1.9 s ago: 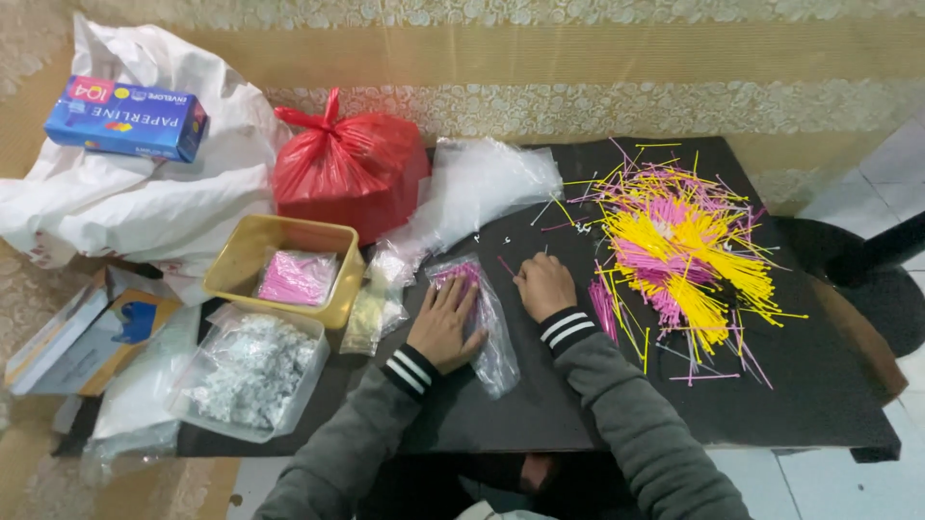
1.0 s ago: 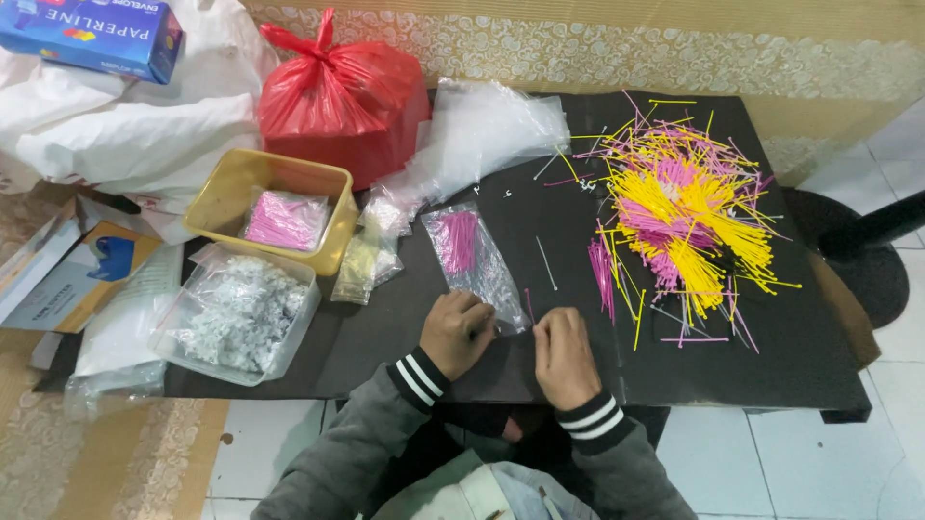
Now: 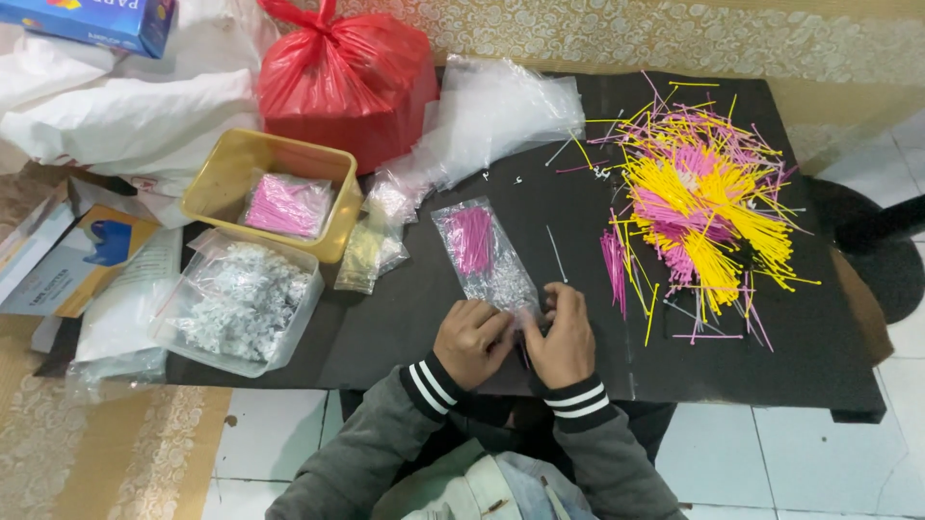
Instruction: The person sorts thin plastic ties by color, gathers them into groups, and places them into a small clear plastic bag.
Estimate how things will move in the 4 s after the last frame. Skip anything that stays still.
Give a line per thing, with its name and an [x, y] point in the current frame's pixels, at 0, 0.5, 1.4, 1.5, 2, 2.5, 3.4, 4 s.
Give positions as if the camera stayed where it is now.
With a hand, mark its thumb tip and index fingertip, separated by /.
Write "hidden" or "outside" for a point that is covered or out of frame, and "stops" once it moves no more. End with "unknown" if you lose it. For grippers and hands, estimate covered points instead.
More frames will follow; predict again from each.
clear plastic bag of pink ties: [484, 263] [489, 268] [492, 271] [492, 272] [501, 298] [503, 300] [507, 290] [512, 297]
left hand: [512, 328]/[510, 322] [519, 340]/[514, 323] [517, 335]/[509, 327] [517, 337]/[510, 332] [485, 300]/[485, 283] [502, 284]/[487, 265] [471, 316]/[480, 298] [516, 279]/[496, 219]
right hand: [526, 314]/[548, 291] [545, 350]/[555, 340] [534, 386]/[540, 350] [545, 373]/[548, 352] [546, 340]/[544, 329] [549, 345]/[549, 325] [554, 338]/[545, 322] [540, 345]/[538, 341]

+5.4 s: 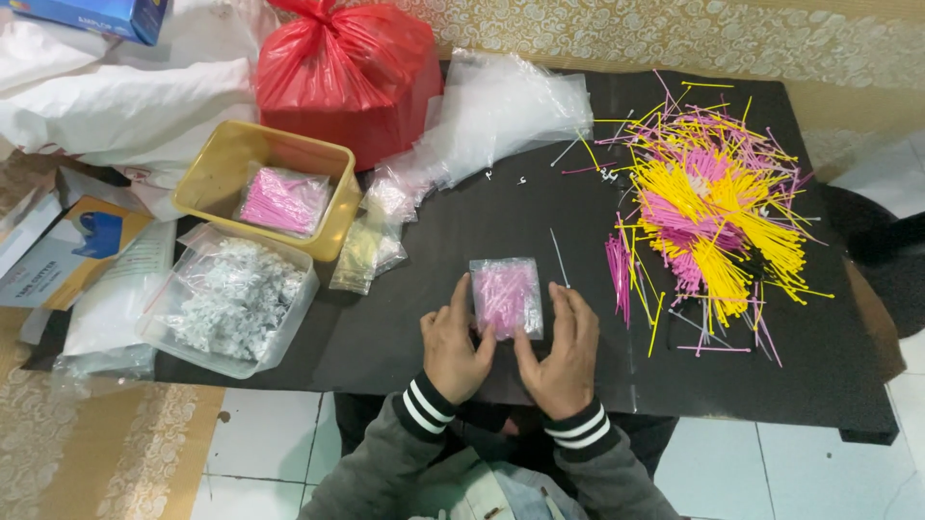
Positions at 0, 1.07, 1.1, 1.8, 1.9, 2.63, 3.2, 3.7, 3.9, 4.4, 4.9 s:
clear plastic bag of pink ties: [506, 299] [505, 297] [504, 295] [396, 244] [359, 206] [282, 203] stops
bundle of magenta ties: [619, 273] [619, 273] [619, 273] [619, 273] [619, 273] [613, 283] [608, 274] [548, 286] [550, 298] [552, 290] [552, 287]
single gray tie: [559, 257] [559, 257] [559, 257] [559, 257] [559, 257] [559, 257] [560, 207] [541, 198] stops
left hand: [491, 327]/[464, 279] [484, 320]/[458, 271] [481, 316]/[457, 270] [355, 253]/[342, 215] [311, 212]/[295, 178] [550, 329]/[554, 279] [564, 268]/[575, 232] [555, 274]/[578, 244] [559, 293]/[573, 267] [563, 281]/[566, 260] [563, 280]/[565, 262]
right hand: [521, 326]/[555, 283] [521, 334]/[507, 302] [525, 332]/[509, 302] [411, 258]/[410, 258] [367, 220]/[369, 220] [607, 309]/[618, 298] [611, 304]/[611, 296] [539, 308]/[543, 300] [606, 290]/[610, 284] [689, 257]/[692, 239] [679, 253]/[685, 227]

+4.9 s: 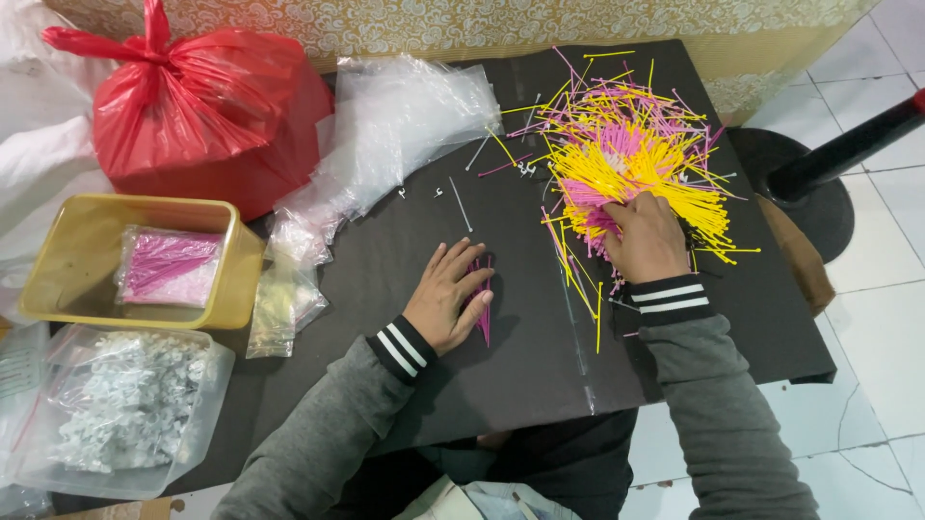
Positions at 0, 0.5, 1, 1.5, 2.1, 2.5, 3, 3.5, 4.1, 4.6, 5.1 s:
small bunch of magenta ties: hidden [604, 220] [608, 220] [588, 225] [490, 286] hidden hidden hidden hidden hidden hidden
left hand: [491, 296]/[492, 272] [491, 295]/[491, 275] [492, 296]/[489, 277] [475, 281]/[474, 257] [481, 317]/[455, 248] [453, 300]/[451, 245] [454, 299]/[452, 247] [456, 298]/[454, 249] [461, 292]/[459, 254] stops
right hand: [606, 235]/[608, 208] [614, 231]/[606, 216] [617, 228]/[613, 214] [580, 212]/[588, 212] [486, 273]/[494, 265] [497, 346]/[511, 336] [506, 339]/[516, 342] [537, 343]/[538, 344] [658, 264]/[652, 266] [606, 231]/[607, 220] [603, 230]/[599, 223]

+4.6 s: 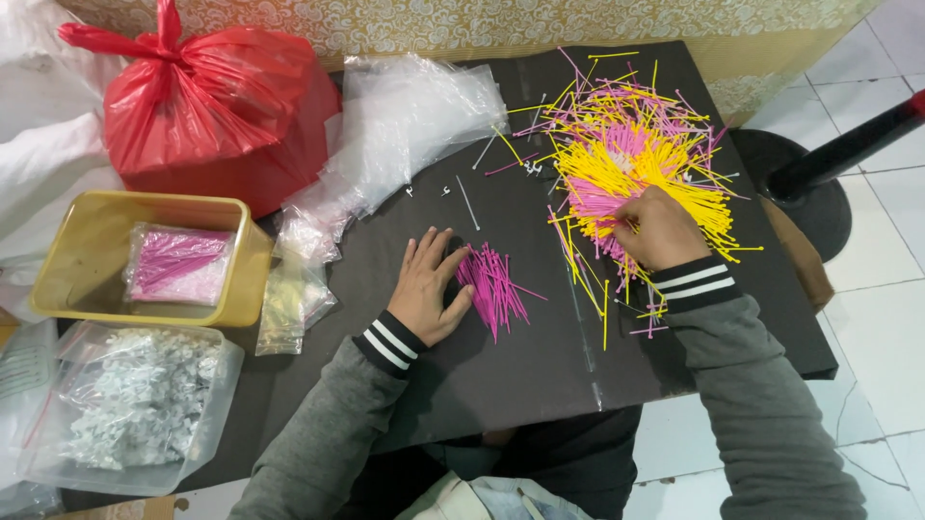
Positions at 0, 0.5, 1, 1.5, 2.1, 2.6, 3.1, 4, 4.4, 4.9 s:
bundle of magenta ties: [491, 287] [491, 287] [491, 287] [491, 287] [479, 294] [527, 319] [687, 344] [687, 344] [687, 344] [506, 304]
few magenta ties: hidden [602, 222] [605, 216] [544, 272] hidden hidden hidden hidden hidden hidden
single pink tie: hidden hidden hidden hidden hidden hidden [556, 247] [528, 254] [514, 258] hidden
left hand: [473, 289]/[468, 251] [474, 289]/[469, 252] [475, 289]/[469, 252] [483, 300]/[432, 252] [501, 350]/[458, 256] [502, 292]/[492, 250] [551, 236]/[547, 220] [550, 210]/[540, 209] [487, 242]/[488, 246] [465, 271]/[433, 231]
right hand: [614, 230]/[615, 219] [611, 229]/[607, 222] [614, 221]/[608, 210] [527, 253]/[530, 244] [488, 297]/[491, 274] [584, 273]/[591, 264] [591, 266]/[592, 267] [618, 262]/[613, 252] [550, 278]/[552, 265] [477, 312]/[486, 291]

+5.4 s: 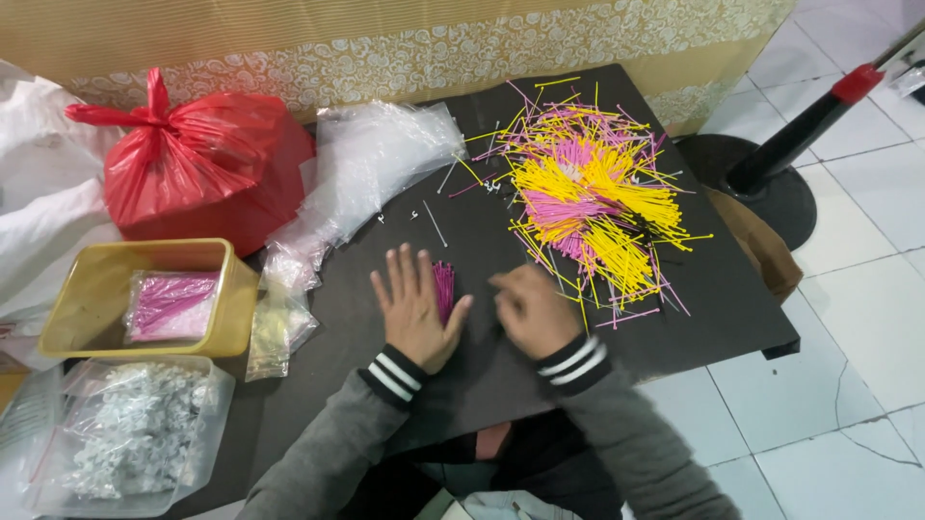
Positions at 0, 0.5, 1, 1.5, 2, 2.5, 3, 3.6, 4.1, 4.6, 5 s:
thin bunch of magenta ties: hidden hidden hidden [619, 204] [622, 190] [581, 223] [581, 229] [571, 217] [535, 188] [537, 191] [427, 258]
left hand: [472, 299]/[423, 256] [589, 210]/[584, 174] [583, 217]/[579, 181] [582, 218]/[575, 181] [603, 208]/[592, 172] [576, 212]/[586, 217] [581, 213]/[590, 217] [568, 205]/[577, 208] [537, 182]/[550, 184] [541, 187]/[553, 188] [431, 267]/[433, 282]
right hand: [500, 297]/[492, 279] [615, 210]/[613, 197] [600, 208]/[600, 203] [630, 202]/[637, 209] [640, 209]/[638, 205] [586, 239]/[584, 235] [595, 236]/[589, 232] [586, 255]/[583, 252] [609, 251]/[610, 251] [587, 245]/[589, 242] [525, 280]/[524, 269]

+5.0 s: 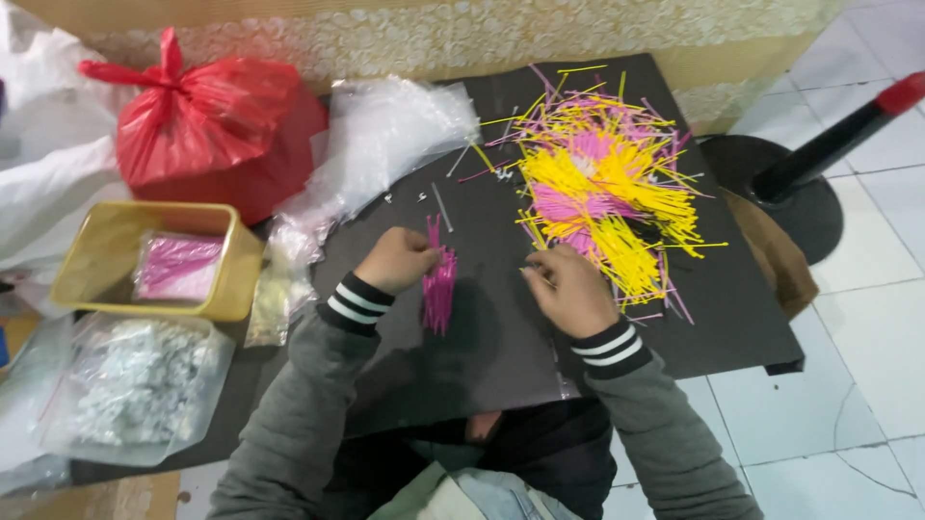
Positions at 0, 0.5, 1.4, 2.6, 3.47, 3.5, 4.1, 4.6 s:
bundle of magenta ties: [438, 292] [438, 292] [431, 294] [426, 293] [422, 290] [422, 288] [422, 289] [420, 296]
left hand: [436, 252]/[436, 267] [418, 284]/[407, 293] [440, 354]/[414, 242] [441, 352]/[402, 245] [441, 344]/[397, 245] [440, 344]/[396, 245] [439, 331]/[409, 248] [384, 268]/[374, 262]
right hand: [528, 273]/[529, 261] [464, 290]/[468, 271] [444, 277]/[441, 248] [450, 288]/[450, 255] [448, 288]/[447, 268] [451, 286]/[449, 266] [440, 287]/[440, 264] [418, 262]/[424, 248]

